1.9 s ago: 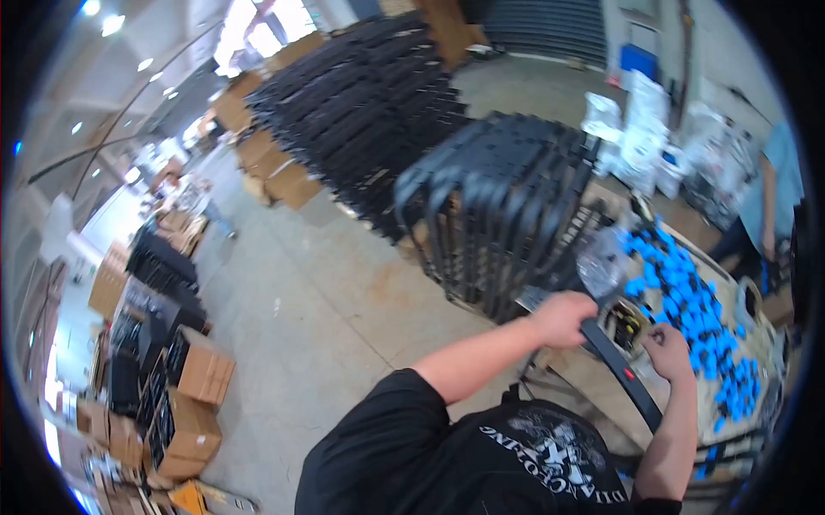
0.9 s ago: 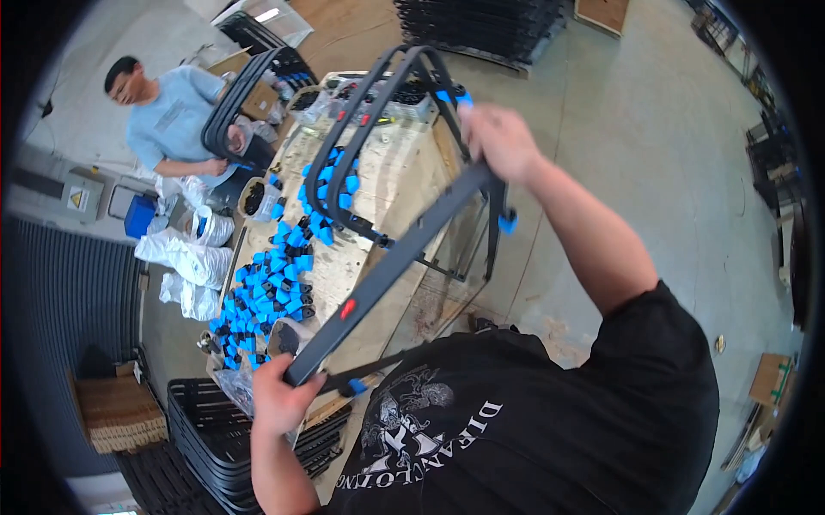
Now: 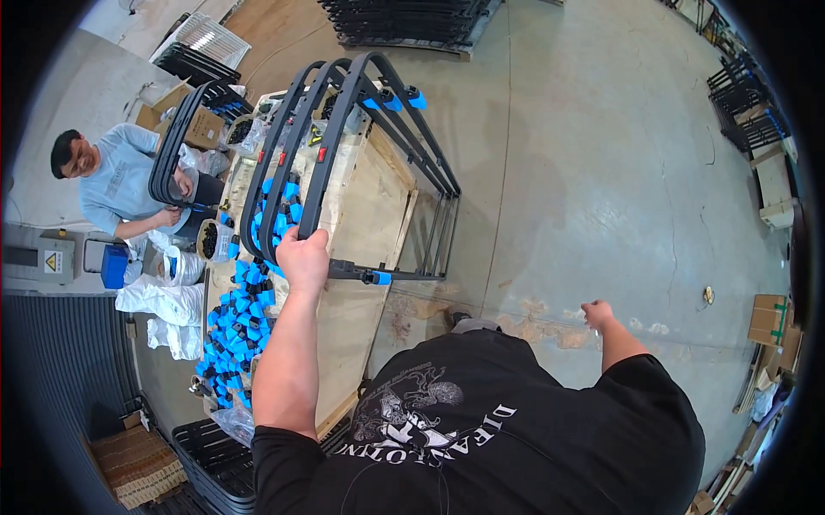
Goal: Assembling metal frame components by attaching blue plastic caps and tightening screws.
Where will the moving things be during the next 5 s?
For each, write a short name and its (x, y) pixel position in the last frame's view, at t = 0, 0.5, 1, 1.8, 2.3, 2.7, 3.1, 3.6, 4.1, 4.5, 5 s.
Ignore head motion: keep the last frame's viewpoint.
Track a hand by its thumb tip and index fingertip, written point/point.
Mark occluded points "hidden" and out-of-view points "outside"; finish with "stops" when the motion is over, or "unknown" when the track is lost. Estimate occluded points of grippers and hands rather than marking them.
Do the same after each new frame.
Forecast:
black metal frame with red switch and blue caps: (340, 152) (334, 161) (364, 243) stops
black U-shaped metal frame: hidden hidden hidden hidden (247, 510) (247, 510) (241, 510) outside outside outside outside
left hand: (318, 233)/(316, 236) (309, 235)/(289, 229) (408, 448)/(408, 450) (399, 513)/(405, 510) outside outside outside outside outside outside outside
right hand: (582, 306)/(586, 311) (547, 272)/(553, 276) (453, 288)/(460, 287) (311, 469)/(310, 466) outside outside (226, 497)/(215, 492) outside outside outside outside

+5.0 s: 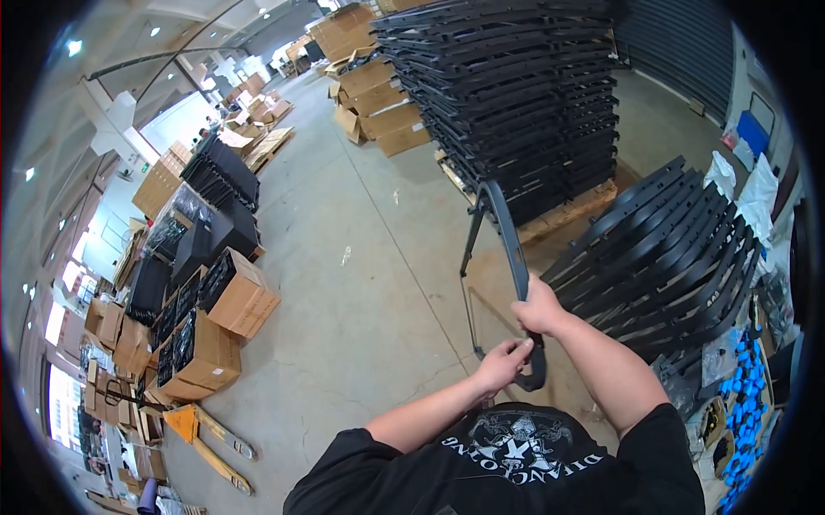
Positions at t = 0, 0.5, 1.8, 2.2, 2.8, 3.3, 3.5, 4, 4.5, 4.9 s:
black U-shaped metal frame: (509, 264) (489, 312) (702, 465) (729, 436) (734, 439) (725, 441) (725, 442) (732, 443) stops
handful of black screws: hidden hidden hidden hidden hidden hidden hidden (719, 452) (694, 494) outside
left hand: (529, 342)/(532, 350) (441, 275)/(420, 278) (708, 396)/(691, 400) (729, 369)/(714, 377) (728, 373)/(717, 378) (722, 359)/(713, 366) (724, 359)/(715, 367) (726, 362)/(717, 370) (708, 445)/(709, 441) (701, 426)/(699, 421)
right hand: (517, 304)/(519, 289) (529, 354)/(542, 319) unknown

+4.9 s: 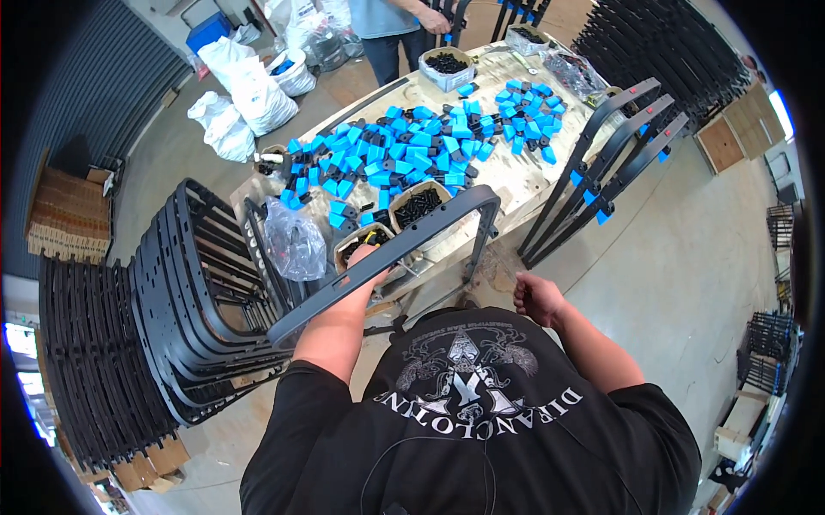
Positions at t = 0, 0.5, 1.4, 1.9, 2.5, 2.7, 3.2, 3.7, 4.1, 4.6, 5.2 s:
blue and black plastic cap: hidden hidden hidden (336, 207) (328, 221) (338, 252) (376, 288) (453, 313) (479, 276) (505, 257) (500, 249)
blue and black plastic cap: hidden hidden hidden hidden (347, 241) (353, 245) (369, 252) (385, 261) (385, 261) hidden hidden
handful of black screws: (522, 296) (522, 300) (456, 271) (513, 285) (538, 279) (524, 276) (512, 282) (514, 270) (522, 258) (510, 243) (506, 241)
left hand: (386, 259)/(382, 258) (380, 260)/(378, 258) (447, 263)/(440, 257) (343, 208)/(319, 212) (341, 220)/(336, 220) (353, 244)/(335, 249) (378, 286)/(372, 284) (453, 313)/(448, 296) (481, 270)/(478, 266) (499, 257)/(497, 246) (493, 255)/(490, 247)
right hand: (518, 275)/(526, 289) (516, 282)/(522, 292) (453, 250)/(448, 263) (501, 265)/(514, 280) (528, 263)/(537, 271) (513, 257)/(522, 266) (509, 270)/(503, 274) (508, 251)/(495, 260) (515, 250)/(502, 253) (501, 233)/(495, 235) (494, 228)/(490, 233)

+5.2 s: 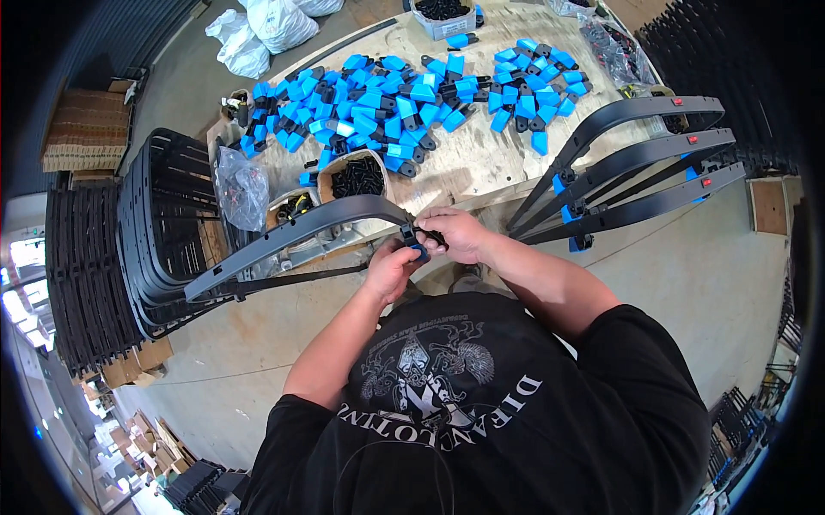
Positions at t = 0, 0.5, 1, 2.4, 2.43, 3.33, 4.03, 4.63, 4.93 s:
blue and black plastic cap: (418, 248) (410, 234) hidden (407, 232) stops
handful of black screws: (434, 238) (437, 252) (418, 263) hidden hidden hidden hidden hidden (328, 343)
left hand: (414, 250)/(419, 237) (404, 256)/(398, 246) (427, 265)/(422, 257) (394, 228)/(398, 239) (394, 227)/(398, 240) (395, 227)/(400, 237) (306, 230)/(302, 224) (306, 230)/(303, 209) (287, 295)/(294, 294)
right hand: (422, 220)/(418, 225) (437, 205)/(420, 243) (417, 223)/(395, 245) (415, 235)/(424, 226) (415, 235)/(423, 226) (414, 235)/(424, 225) (431, 247)/(444, 244) (429, 301)/(436, 303) (320, 324)/(321, 322)

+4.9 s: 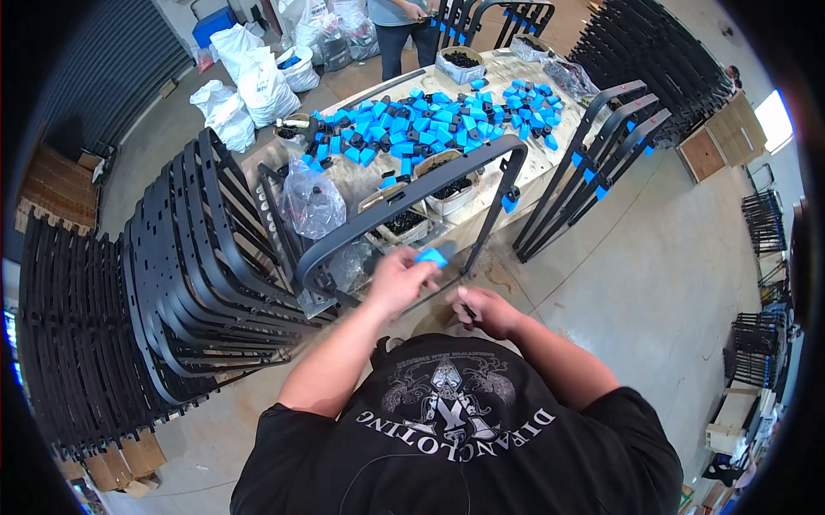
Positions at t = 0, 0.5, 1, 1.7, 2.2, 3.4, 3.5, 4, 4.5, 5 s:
blue and black plastic cap: (433, 257) (422, 306) (376, 322) (355, 315) (350, 310) stops
handful of black screws: (468, 312) (397, 325) (366, 337) hidden hidden hidden hidden hidden hidden hidden
left hand: (428, 259)/(429, 263) (402, 330)/(398, 315) (372, 342)/(365, 331) (332, 322)/(335, 321) (325, 313)/(331, 306) (354, 322)/(350, 315) (354, 323)/(349, 316) (337, 308)/(333, 315) stops
right hand: (461, 288)/(451, 297) (421, 286)/(386, 303) (371, 312)/(361, 325) (352, 333)/(358, 321) (347, 328)/(347, 310) (361, 307)/(356, 311) (358, 308)/(354, 313) (349, 302)/(346, 296) (347, 299)/(349, 302) (342, 293)/(350, 297)

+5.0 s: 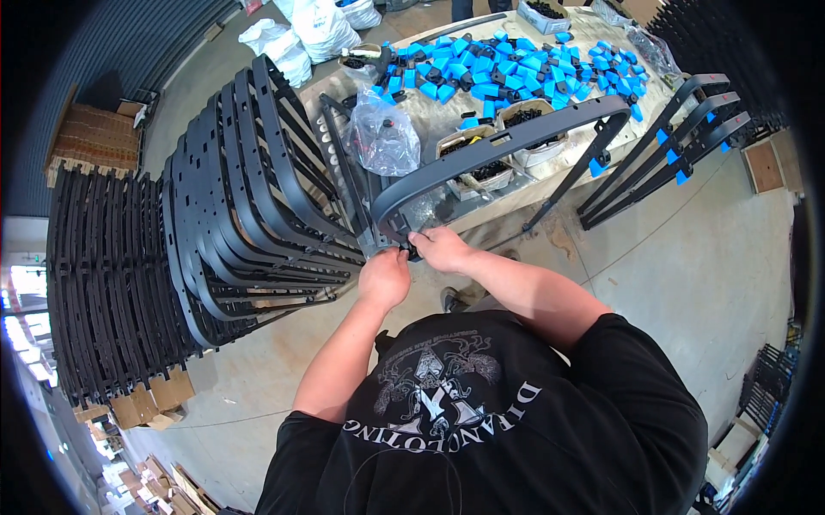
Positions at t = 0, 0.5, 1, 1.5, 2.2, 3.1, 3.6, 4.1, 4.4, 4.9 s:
yellow and black T-handle hex key: hidden hidden hidden hidden (432, 259) (381, 264) (381, 262) (387, 258) stops
silver ratchet wrench: hidden hidden hidden hidden (456, 249) (452, 263) (431, 265) (437, 280) (435, 280) (439, 285)
left hand: (404, 253)/(398, 261) (403, 255)/(397, 262) (403, 254)/(396, 261) (405, 253)/(398, 261) (429, 275)/(428, 261) (378, 261)/(380, 259) (380, 256)/(372, 252) (391, 252)/(391, 255) stops
right hand: (411, 237)/(417, 242) (413, 238)/(418, 242) (451, 184)/(458, 168) (487, 170)/(485, 154) (459, 275)/(457, 272) (447, 275)/(448, 268) (432, 269)/(437, 251) (421, 277)/(431, 273) (420, 272)/(429, 267) (425, 268)/(429, 266)

